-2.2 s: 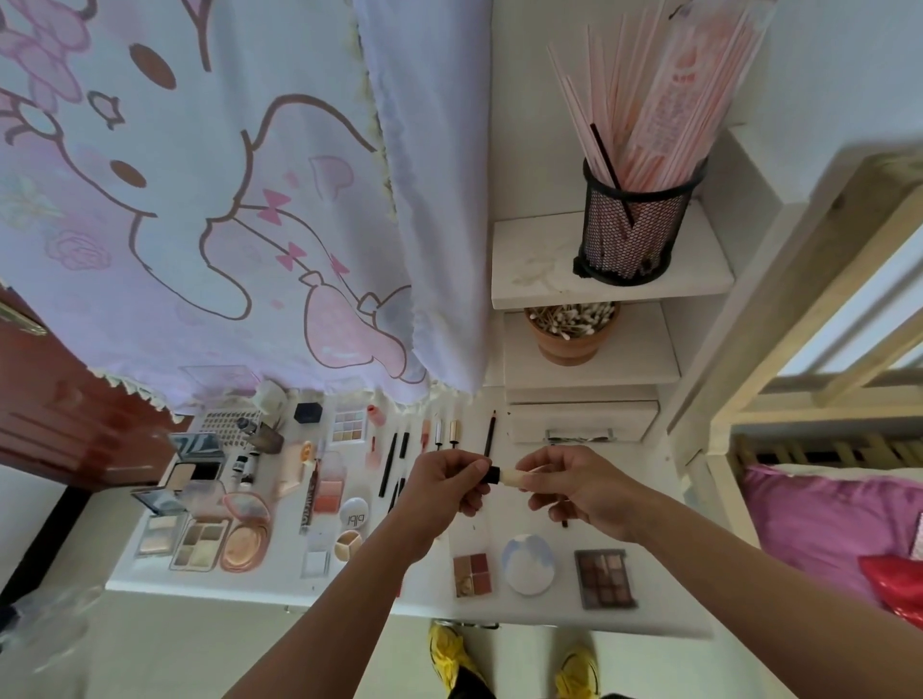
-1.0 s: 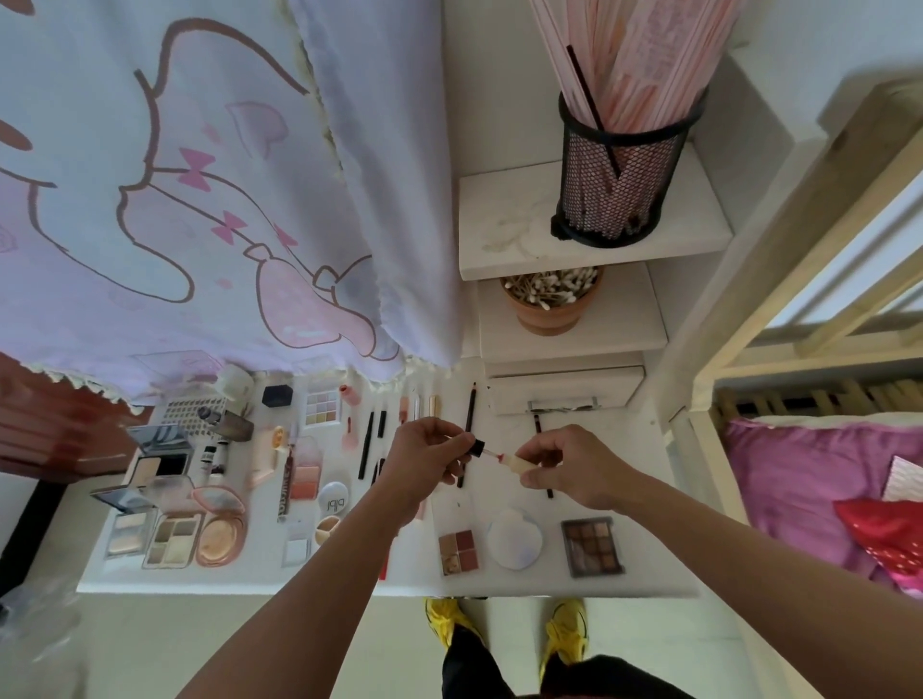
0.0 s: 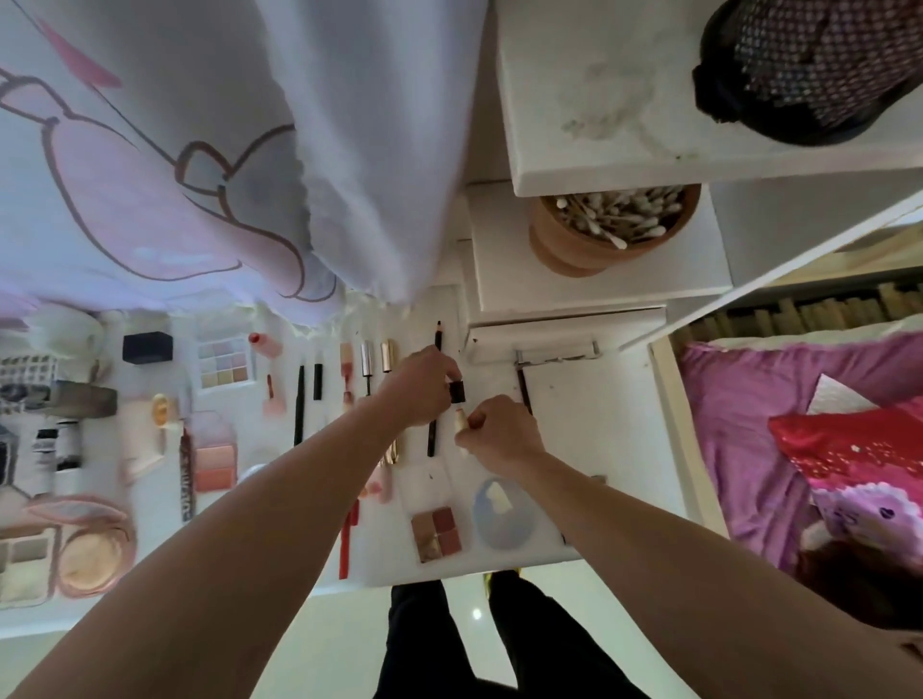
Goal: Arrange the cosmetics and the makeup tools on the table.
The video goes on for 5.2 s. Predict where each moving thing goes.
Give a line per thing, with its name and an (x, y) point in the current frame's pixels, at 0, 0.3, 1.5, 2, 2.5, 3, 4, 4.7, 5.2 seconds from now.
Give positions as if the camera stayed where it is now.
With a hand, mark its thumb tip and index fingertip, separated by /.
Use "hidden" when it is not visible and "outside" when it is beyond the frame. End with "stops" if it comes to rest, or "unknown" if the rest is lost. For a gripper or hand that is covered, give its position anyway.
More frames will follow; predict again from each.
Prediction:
beige concealer tube with black cap: (460, 415) (455, 416) (464, 447) stops
round loose powder jar: (505, 515) (505, 515) (497, 492) (494, 452) (498, 451) (503, 434) (503, 435) (494, 452) (503, 456)
round powder jar lid: (505, 512) (505, 512) (506, 484) (511, 445) (516, 444) (524, 426) (525, 430) (518, 445) (525, 450)
left hand: (441, 382)/(457, 374) (428, 388)/(450, 383) (405, 505)/(414, 497) (478, 432)/(502, 446) (502, 449)/(508, 440) (497, 422)/(500, 416) (502, 425)/(506, 421) (492, 449)/(500, 444) (501, 451)/(505, 438)
right hand: (461, 429)/(475, 448) (455, 438)/(471, 444) (497, 528)/(494, 447) (520, 504)/(505, 401) (539, 524)/(491, 387) (547, 507)/(507, 359) (538, 513)/(511, 371) (528, 532)/(497, 383) (540, 543)/(506, 378)

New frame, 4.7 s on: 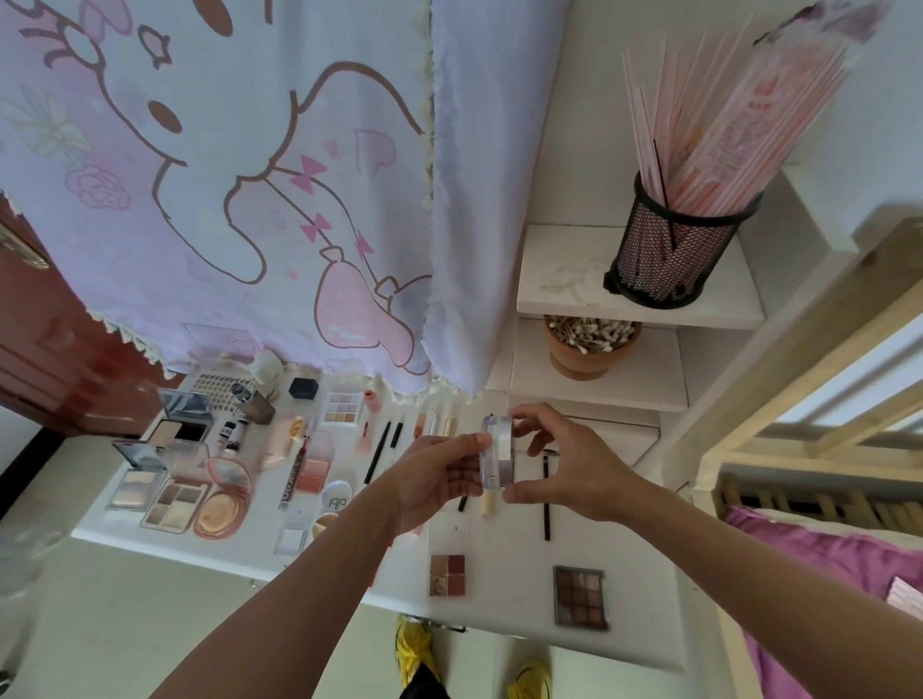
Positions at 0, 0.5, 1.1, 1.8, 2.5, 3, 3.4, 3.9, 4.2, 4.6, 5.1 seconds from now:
round loose powder jar: (492, 451) (497, 455) (498, 458) (486, 460) (481, 461) (470, 467) (494, 498) (513, 528) (506, 545) stops
round powder jar lid: (506, 450) (509, 453) (511, 457) (501, 457) (498, 456) (537, 453) (587, 490) (600, 533) (583, 530) (568, 528) (581, 515)
left hand: (489, 442)/(499, 457) (493, 444)/(504, 458) (494, 447)/(504, 460) (485, 447)/(498, 459) (476, 447)/(494, 454) (454, 452)/(495, 461) (482, 489)/(504, 502) (502, 525)/(504, 542) (493, 550)/(492, 560) (497, 565)/(489, 570) (513, 570)/(483, 526)
right hand: (499, 499)/(503, 415) (502, 496)/(509, 414) (502, 504)/(508, 419) (493, 504)/(500, 417) (493, 497)/(495, 417) (526, 493)/(536, 416) (573, 520)/(583, 463) (586, 556)/(599, 506) (569, 556)/(585, 499) (556, 557)/(573, 500) (565, 539)/(590, 491)

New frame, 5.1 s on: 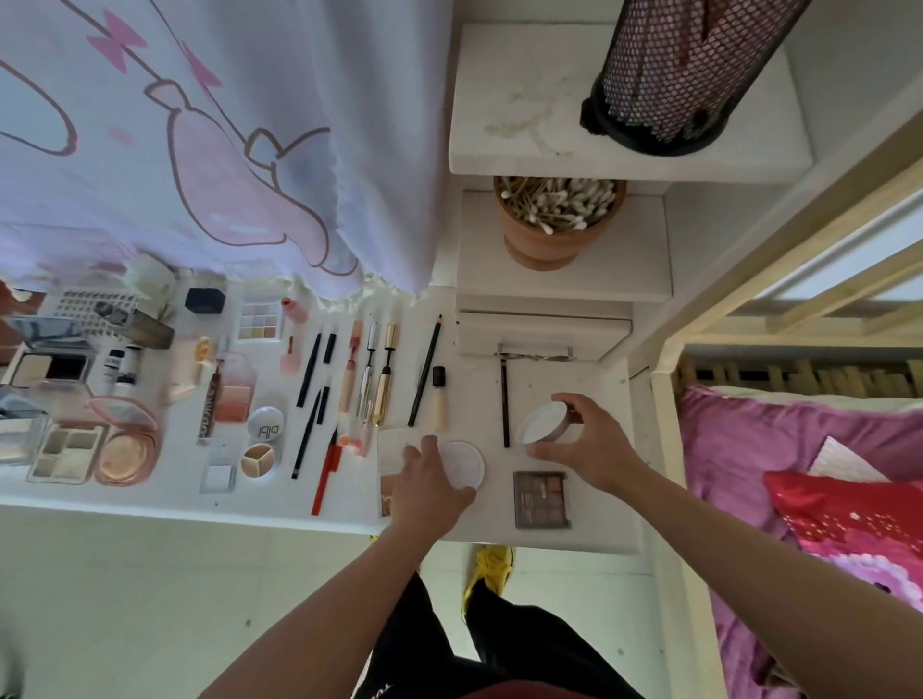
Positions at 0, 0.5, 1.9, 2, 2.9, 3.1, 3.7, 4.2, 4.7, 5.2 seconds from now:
round loose powder jar: (460, 467) (461, 478) (455, 488) stops
round powder jar lid: (544, 424) (483, 410) (467, 424) stops
black eyeliner pen: (505, 402) (505, 402) (517, 412) (500, 410) (501, 367) (499, 372) (484, 371) (477, 375) stops
left hand: (471, 485)/(436, 443) (463, 498)/(447, 456) (455, 387)/(451, 384) (456, 371)/(460, 373) (455, 376)/(466, 400) (451, 379)/(463, 406) (438, 378)/(451, 406) (431, 381)/(441, 407) (430, 379)/(441, 407) (441, 383)/(450, 406)
right hand: (526, 450)/(552, 395) (481, 437)/(486, 376) (531, 435)/(541, 441) (525, 428)/(531, 434) (545, 356)/(535, 364) (536, 352)/(531, 375) (523, 368)/(527, 382) (514, 363)/(514, 378) (512, 350)/(518, 388) (510, 371)/(513, 391)

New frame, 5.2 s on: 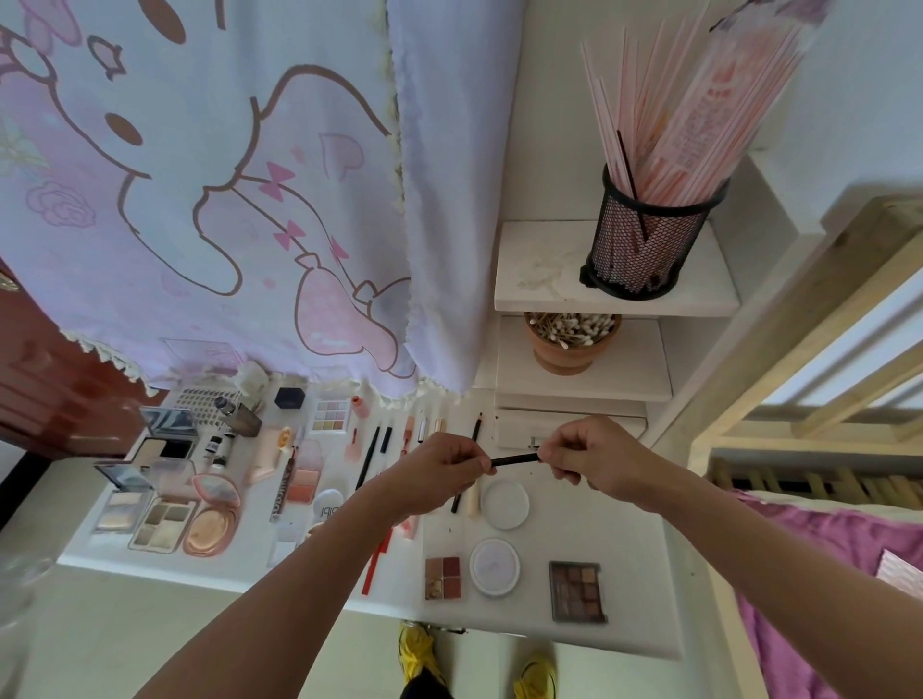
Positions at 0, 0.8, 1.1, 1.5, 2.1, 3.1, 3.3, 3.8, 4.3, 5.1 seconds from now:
black eyeliner pen: (512, 460) (503, 464) (500, 469) (495, 470) (490, 472) (489, 477) (492, 484) (503, 500) (535, 510) (537, 507)
black eyeliner cap: hidden hidden hidden hidden hidden hidden (550, 464) (622, 488) (626, 541) (551, 512)
left hand: (485, 460)/(492, 480) (482, 460)/(487, 488) (480, 464)/(486, 493) (477, 464)/(482, 493) (474, 471)/(478, 501) (468, 477)/(473, 503) (470, 493)/(476, 510) (494, 517)/(494, 532) (530, 530)/(527, 540) (532, 525)/(525, 526)
right hand: (540, 452)/(543, 468) (523, 458)/(524, 470) (516, 466)/(515, 477) (507, 467)/(509, 478) (500, 469)/(493, 477) (514, 468)/(513, 482) (532, 471)/(522, 469) (605, 497)/(597, 489) (610, 545)/(607, 538) (547, 496)/(558, 497)

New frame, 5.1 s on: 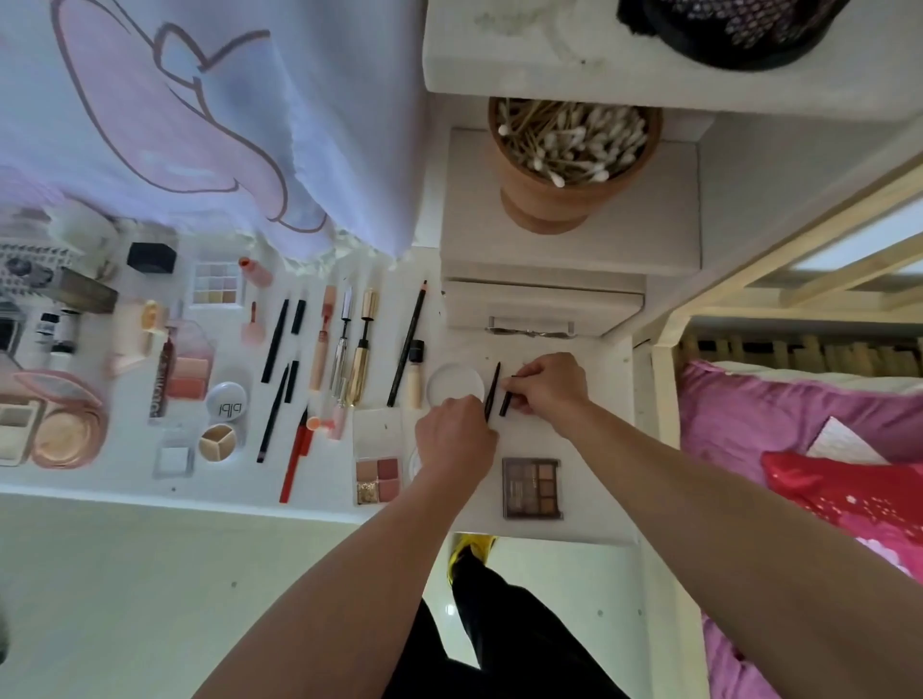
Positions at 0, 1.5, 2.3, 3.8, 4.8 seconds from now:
nine-pan brown eyeshadow palette: (531, 489) (523, 440) (395, 484) (546, 378) (496, 463)
left hand: (483, 422)/(474, 423) (425, 441)/(420, 442) (348, 474)/(361, 461) (477, 415)/(495, 313) (439, 463)/(448, 340)
right hand: (502, 386)/(515, 387) (522, 487)/(529, 408) (450, 492)/(450, 465) (571, 337)/(538, 355) (570, 486)/(532, 410)

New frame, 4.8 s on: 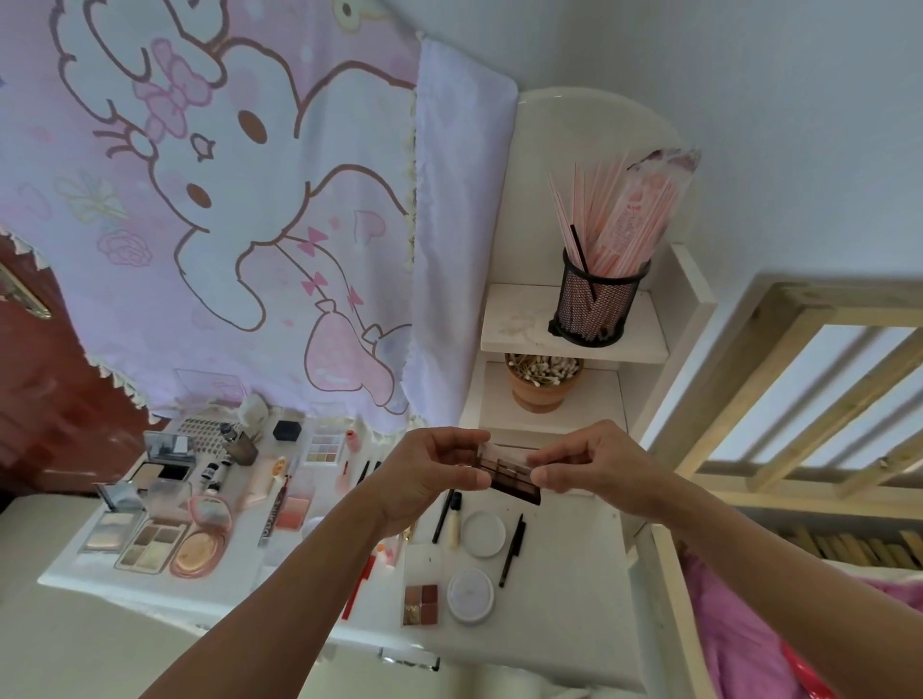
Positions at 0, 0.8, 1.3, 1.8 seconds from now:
nine-pan brown eyeshadow palette: (509, 476) (541, 528) (558, 560) (551, 556)
left hand: (486, 486)/(489, 441) (508, 528)/(519, 508) (529, 572)/(530, 569) (536, 586)/(534, 577)
right hand: (535, 476)/(523, 461) (584, 484)/(572, 499) (586, 516)/(580, 527) (568, 511)/(567, 526)

